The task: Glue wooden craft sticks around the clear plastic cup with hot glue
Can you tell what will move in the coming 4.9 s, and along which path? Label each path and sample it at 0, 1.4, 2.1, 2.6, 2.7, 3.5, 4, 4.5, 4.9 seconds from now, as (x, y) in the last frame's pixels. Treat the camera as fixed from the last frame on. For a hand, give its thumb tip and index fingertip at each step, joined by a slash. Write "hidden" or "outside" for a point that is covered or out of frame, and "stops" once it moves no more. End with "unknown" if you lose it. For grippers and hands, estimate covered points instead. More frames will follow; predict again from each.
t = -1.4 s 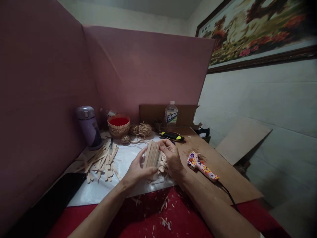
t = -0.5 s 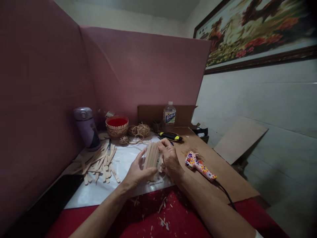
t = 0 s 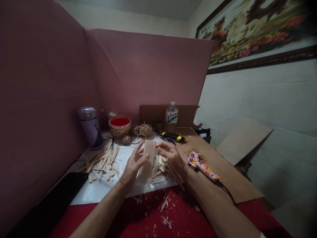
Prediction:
clear plastic cup covered with craft sticks: (150, 159) (159, 178) (159, 179) (159, 179) (158, 177) (156, 175) stops
left hand: (148, 154)/(145, 142) (152, 160)/(152, 167) (152, 161)/(154, 165) (152, 160)/(153, 165) (151, 159)/(152, 165) (149, 158)/(150, 163) (150, 158)/(150, 161) stops
right hand: (156, 148)/(157, 151) (153, 157)/(157, 159) stops

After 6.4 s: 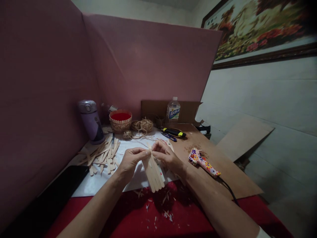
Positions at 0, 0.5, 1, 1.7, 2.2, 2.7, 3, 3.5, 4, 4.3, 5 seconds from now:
clear plastic cup covered with craft sticks: (154, 172) (152, 171) (150, 172) (152, 171) (153, 170) (151, 163) (151, 161) (150, 164) (151, 169) (152, 170) (152, 167)
left hand: (151, 152)/(150, 154) (150, 151)/(147, 156) (151, 151)/(147, 156) (148, 151)/(148, 157) (150, 152)/(145, 159) (145, 147)/(142, 151) (144, 146)/(143, 148) (146, 149)/(143, 153) (149, 151)/(144, 157) (150, 152)/(145, 155) (148, 148)/(145, 151)
right hand: (152, 152)/(154, 151) (151, 161)/(152, 148) (150, 159)/(151, 148) (151, 156)/(153, 146) (151, 155)/(153, 146) (155, 143)/(151, 143) (155, 143)/(150, 143) (154, 145)/(148, 146) (148, 154)/(152, 155) (150, 158)/(152, 157) (150, 155)/(152, 156)

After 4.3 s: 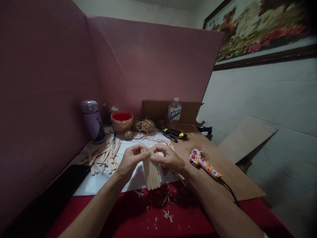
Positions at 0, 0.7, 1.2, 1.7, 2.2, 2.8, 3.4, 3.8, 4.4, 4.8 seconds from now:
left hand: (151, 153)/(146, 156) (149, 149)/(146, 152) (150, 149)/(146, 152) (151, 150)/(146, 154) (148, 147)/(149, 149) (148, 154)/(145, 157) (148, 154)/(143, 157) (149, 155)/(143, 157) (150, 155)/(143, 157) (150, 153)/(146, 157)

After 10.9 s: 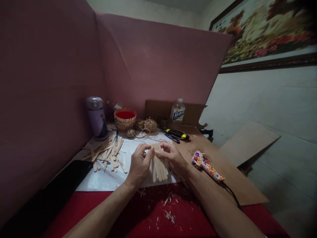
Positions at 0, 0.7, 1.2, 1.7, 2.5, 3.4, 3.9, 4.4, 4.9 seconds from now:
clear plastic cup covered with craft sticks: (158, 163) (159, 164) (158, 162) (159, 156) stops
left hand: (155, 148)/(155, 150) (153, 147)/(151, 148) (152, 147)/(149, 147) (146, 142)/(142, 145) (158, 149)/(154, 139) (157, 151)/(155, 140) (156, 149)/(155, 140) (155, 152)/(153, 155) (152, 151)/(152, 155)
right hand: (155, 152)/(154, 150) (156, 153)/(154, 151) (157, 153)/(156, 151) (162, 145)/(161, 145) (160, 147)/(158, 146) stops

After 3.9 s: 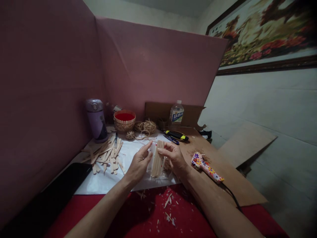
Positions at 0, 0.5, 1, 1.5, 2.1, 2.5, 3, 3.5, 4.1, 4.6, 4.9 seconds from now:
clear plastic cup covered with craft sticks: (157, 159) (157, 158) (157, 158) (160, 151) (172, 139) (164, 147) (162, 150) (166, 144) (162, 146) (158, 156) (157, 156)
wooden craft stick: hidden hidden hidden hidden hidden hidden hidden (157, 146) (145, 151) hidden hidden
left hand: (156, 151)/(155, 142) (155, 153)/(153, 156) (152, 152)/(151, 157) (152, 148)/(150, 152) (144, 144)/(141, 150) (153, 152)/(156, 149) (155, 153)/(154, 159) (150, 148)/(149, 150) (140, 146)/(138, 146) (152, 147)/(155, 147) (153, 151)/(150, 157)
right hand: (158, 150)/(156, 148) (158, 149)/(157, 148) (158, 148)/(157, 147) (163, 144)/(162, 144) (176, 135)/(177, 135) (169, 139)/(168, 138) (167, 141)/(166, 141) (171, 138)/(170, 138) (170, 138)/(169, 139) (160, 145)/(160, 147) (159, 147)/(161, 150)

